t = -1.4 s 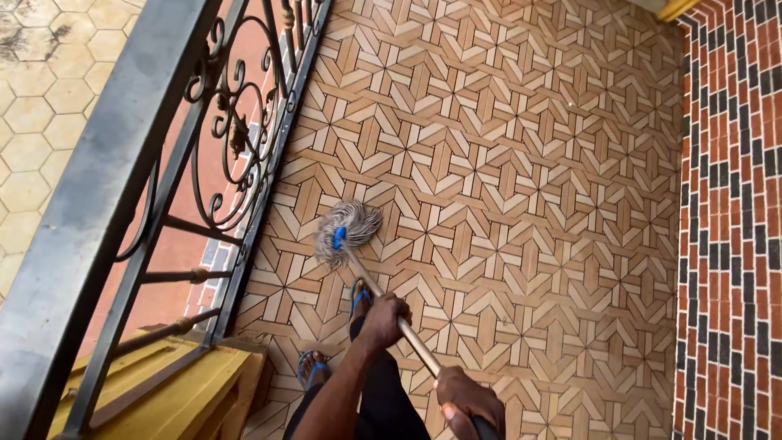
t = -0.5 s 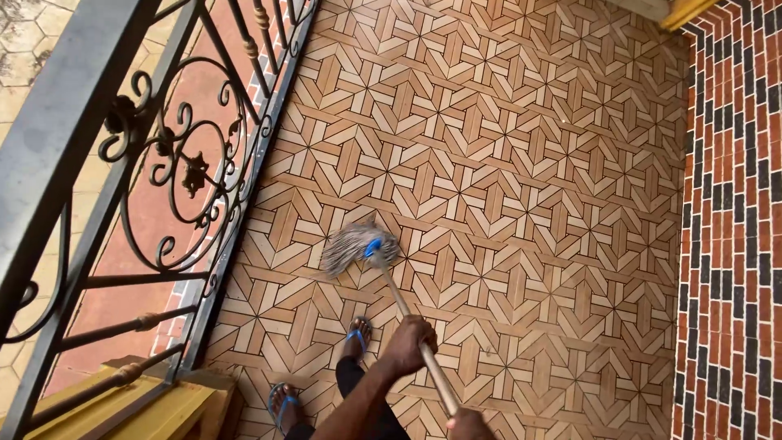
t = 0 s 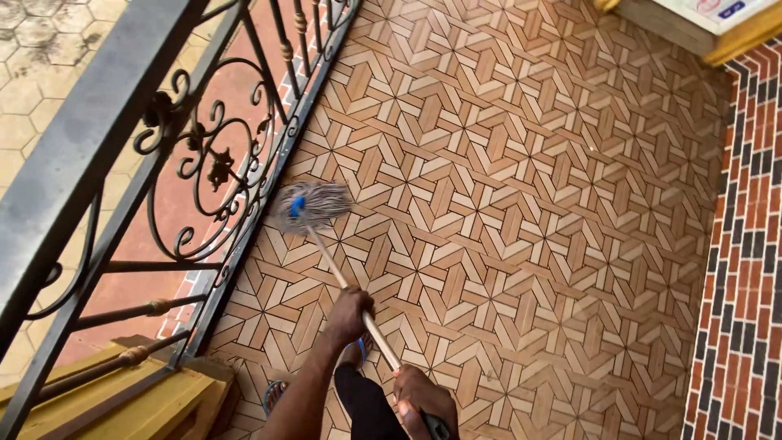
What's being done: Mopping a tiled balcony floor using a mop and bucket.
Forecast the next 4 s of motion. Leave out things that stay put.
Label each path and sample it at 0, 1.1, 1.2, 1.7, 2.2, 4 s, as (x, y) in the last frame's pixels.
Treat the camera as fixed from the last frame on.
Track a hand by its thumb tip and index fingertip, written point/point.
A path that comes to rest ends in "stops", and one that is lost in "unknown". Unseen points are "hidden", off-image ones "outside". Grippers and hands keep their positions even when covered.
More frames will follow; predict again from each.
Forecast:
string mop with blue connector and metal handle: (341, 280) (275, 436) outside outside outside outside
left hand: (373, 314)/(372, 315) outside outside outside outside outside
right hand: (405, 402)/(414, 415) outside outside outside outside unknown

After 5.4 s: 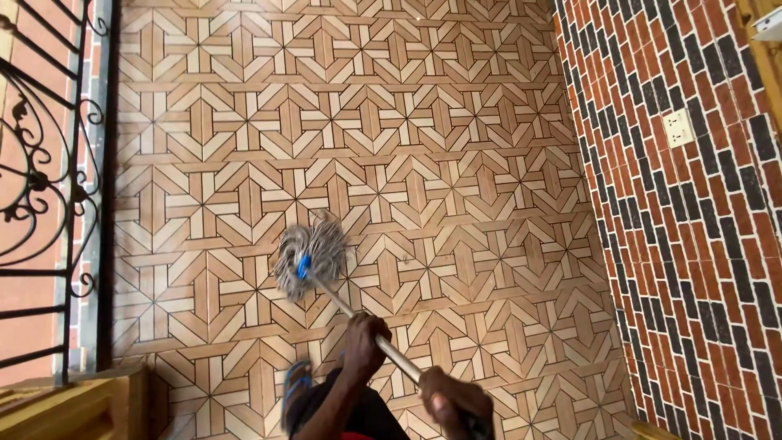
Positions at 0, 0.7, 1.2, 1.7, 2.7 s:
string mop with blue connector and metal handle: (346, 309) (416, 196) (465, 187) (383, 163) (455, 181)
left hand: (386, 333)/(383, 338) (441, 232)/(438, 233) (488, 219)/(485, 219) (407, 214)/(407, 213) (465, 221)/(464, 216)
right hand: (448, 378)/(449, 403) (515, 215)/(515, 247) unknown

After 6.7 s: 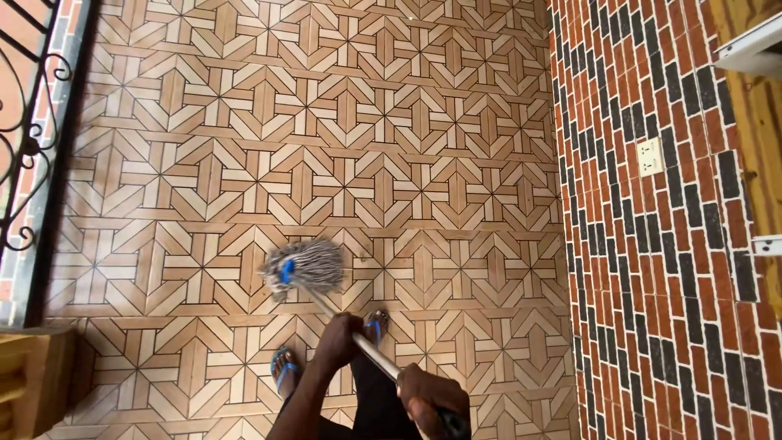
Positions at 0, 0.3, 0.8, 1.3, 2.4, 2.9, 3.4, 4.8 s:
string mop with blue connector and metal handle: (332, 314) (263, 315) (324, 334) (277, 330) (373, 362) (474, 348) (490, 373) (528, 284)
left hand: (367, 337)/(359, 340) (327, 344)/(308, 332) (386, 341)/(367, 355) (313, 367)/(309, 364) (403, 385)/(389, 386) (493, 389)/(480, 393) (483, 405)/(481, 403) (533, 323)/(534, 321)
right hand: (410, 405)/(416, 420) (350, 382)/(352, 400) (382, 408)/(381, 418) unknown

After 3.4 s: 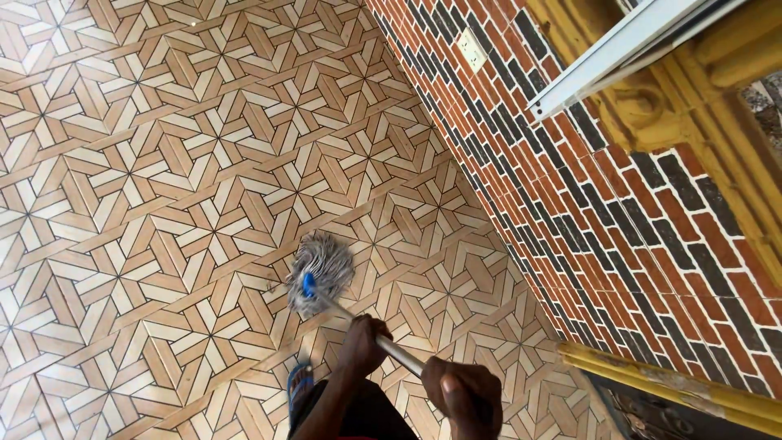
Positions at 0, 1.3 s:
string mop with blue connector and metal handle: (348, 317) (388, 217)
left hand: (387, 341)/(385, 341) (408, 247)/(407, 244)

